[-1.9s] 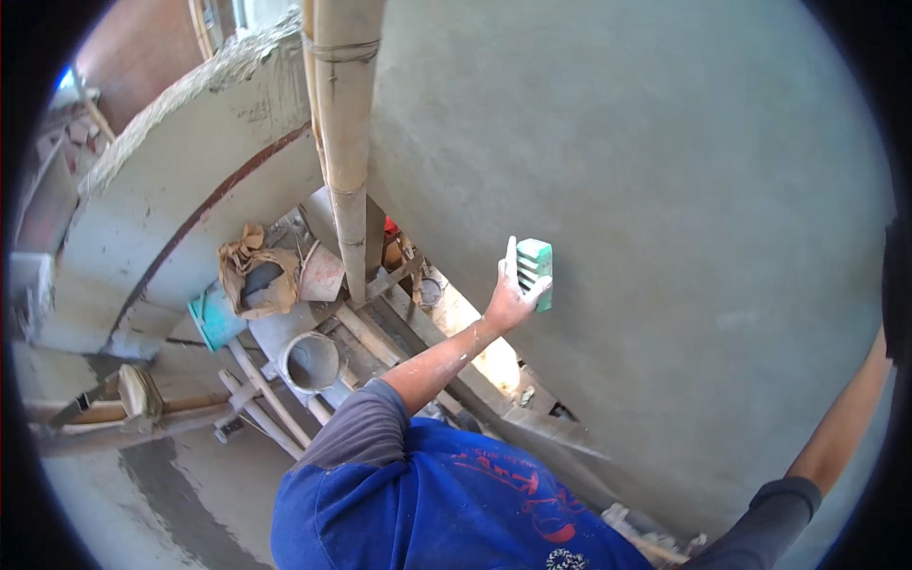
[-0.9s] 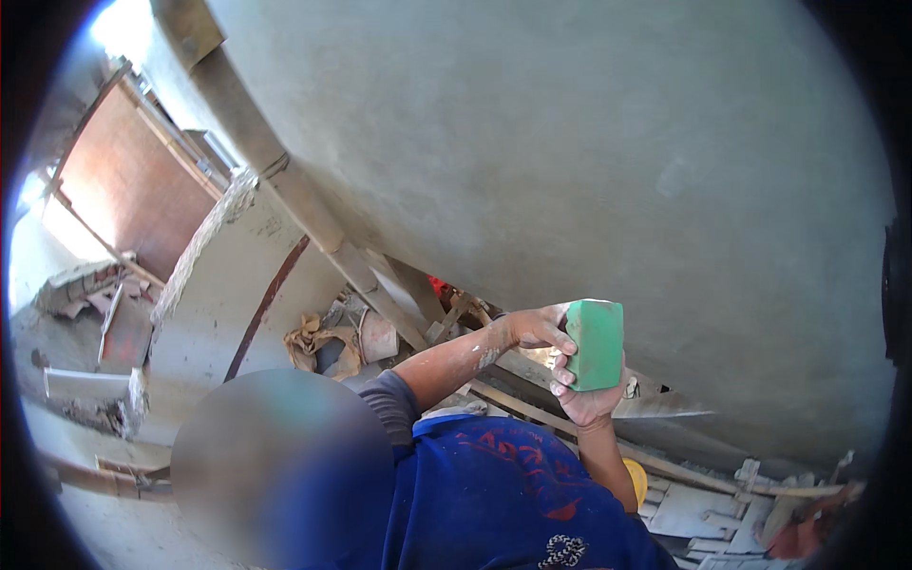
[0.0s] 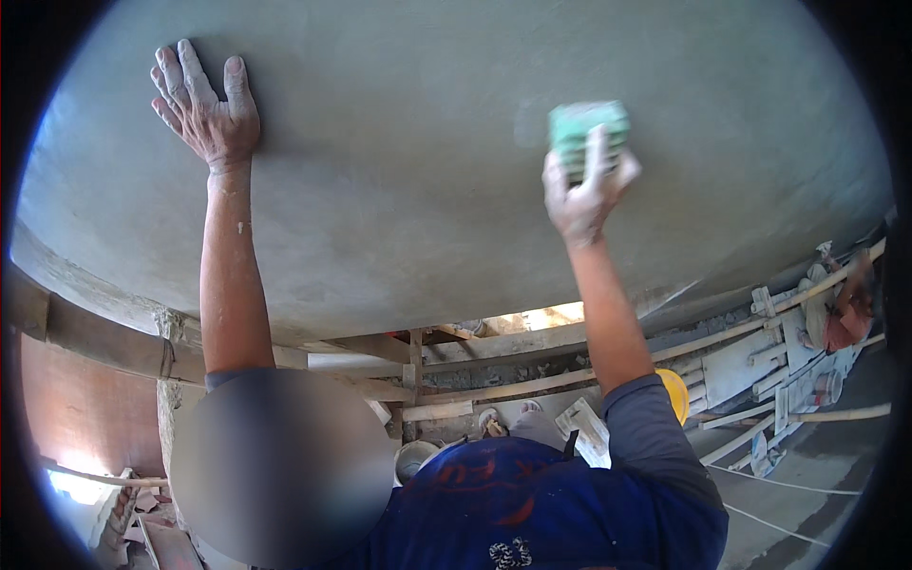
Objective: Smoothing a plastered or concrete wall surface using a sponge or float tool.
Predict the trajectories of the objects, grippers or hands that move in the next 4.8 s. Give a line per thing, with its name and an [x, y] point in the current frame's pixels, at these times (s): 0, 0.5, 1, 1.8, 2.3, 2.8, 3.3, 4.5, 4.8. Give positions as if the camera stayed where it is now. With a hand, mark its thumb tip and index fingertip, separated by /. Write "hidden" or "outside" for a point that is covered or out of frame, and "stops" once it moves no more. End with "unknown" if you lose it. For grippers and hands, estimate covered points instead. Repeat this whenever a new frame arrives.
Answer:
green sponge float: [589, 138] [600, 187] [675, 116] [698, 117] [695, 194] [630, 269] hidden [597, 311] [534, 301]
right hand: [580, 154]/[627, 130] [583, 195]/[625, 181] [648, 125]/[693, 111] [697, 107]/[736, 101] [697, 181]/[720, 192] [636, 253]/[652, 261] [750, 121]/[774, 119] [602, 300]/[605, 303] [548, 299]/[550, 305]

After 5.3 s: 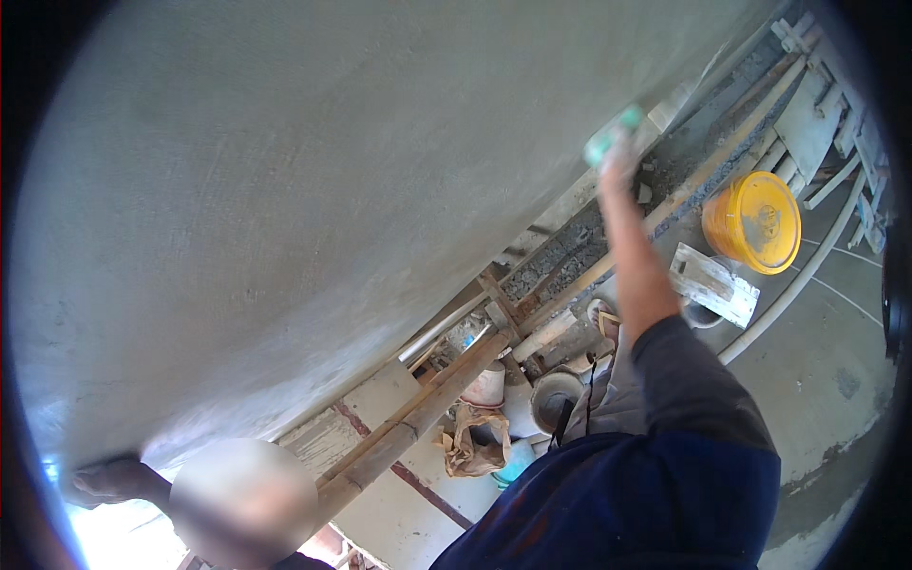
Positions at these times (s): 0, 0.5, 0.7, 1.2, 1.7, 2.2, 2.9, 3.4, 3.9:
green sponge float: [614, 135] [652, 26] outside [518, 233] [493, 228] hidden outside [514, 185] [477, 206]
left hand: [73, 465]/[70, 452] [80, 444]/[63, 449] unknown
right hand: [620, 129]/[623, 129] [658, 13]/[684, 22] unknown

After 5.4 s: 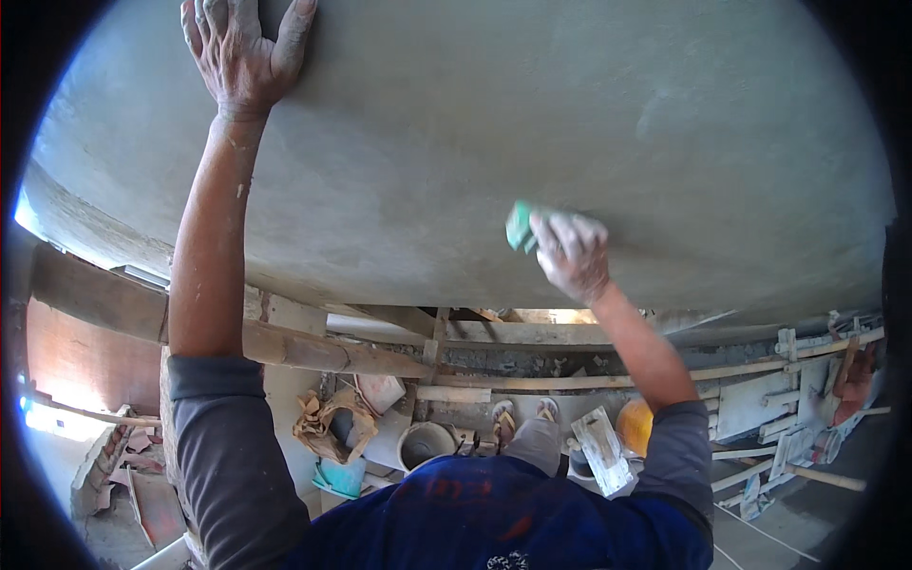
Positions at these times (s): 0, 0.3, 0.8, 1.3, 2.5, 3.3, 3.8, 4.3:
green sponge float: [539, 228] [753, 27] [506, 206] [497, 211] [731, 65] [807, 260] [822, 150] [689, 210]
right hand: [544, 243]/[536, 213] [671, 36]/outside [527, 225]/[506, 190] [530, 217]/[521, 169] [701, 98]/[767, 72] [791, 248]/[822, 262] [798, 148]/[846, 155] [670, 219]/[723, 199]

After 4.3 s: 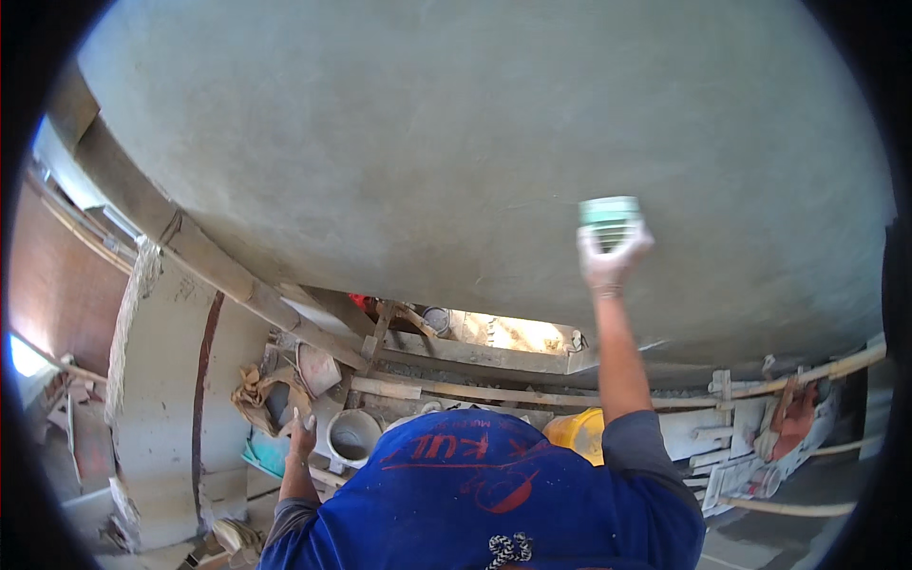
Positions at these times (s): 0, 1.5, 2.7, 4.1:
green sponge float: [610, 224] [658, 156] [625, 193] [644, 246]
left hand: [316, 416]/[296, 404] [318, 411]/[300, 391] [328, 405]/[313, 384] [327, 396]/[314, 369]
right hand: [594, 230]/[639, 217] [631, 158]/[680, 146] [613, 194]/[654, 187] [640, 231]/[667, 236]

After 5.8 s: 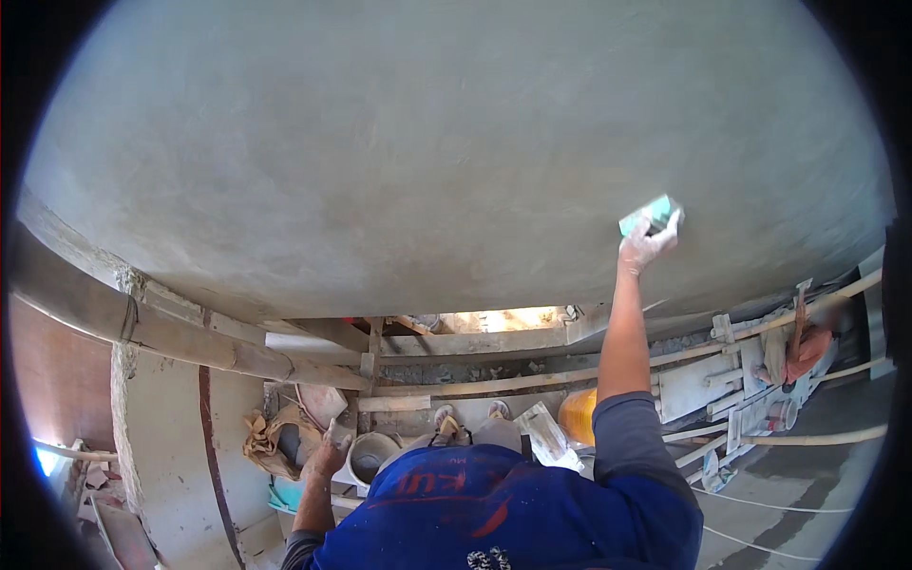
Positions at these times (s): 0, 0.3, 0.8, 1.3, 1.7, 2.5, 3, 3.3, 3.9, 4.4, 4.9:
green sponge float: [651, 218] [658, 180] [574, 317] [502, 324] [488, 325] [454, 271] [431, 152] [328, 195] [439, 164] [301, 128] [451, 60]
left hand: [348, 442]/[328, 422] [344, 445]/[324, 426] [377, 414]/[359, 391] [426, 380]/[413, 348] [424, 374]/[421, 345] [470, 278]/[409, 230] [456, 170]/[415, 145] [362, 192]/[328, 184] [433, 169]/[408, 147] [352, 121]/[325, 93] [461, 89]/[437, 51]
right hand: [652, 196]/[682, 195] [661, 178]/[693, 181] [577, 300]/[579, 298] [514, 310]/[496, 301] [512, 309]/[478, 307] [572, 331]/[534, 337] [623, 370]/[604, 370] [642, 371]/[627, 368] [641, 381]/[629, 377] [636, 365]/[624, 360] [634, 362]/[621, 358]

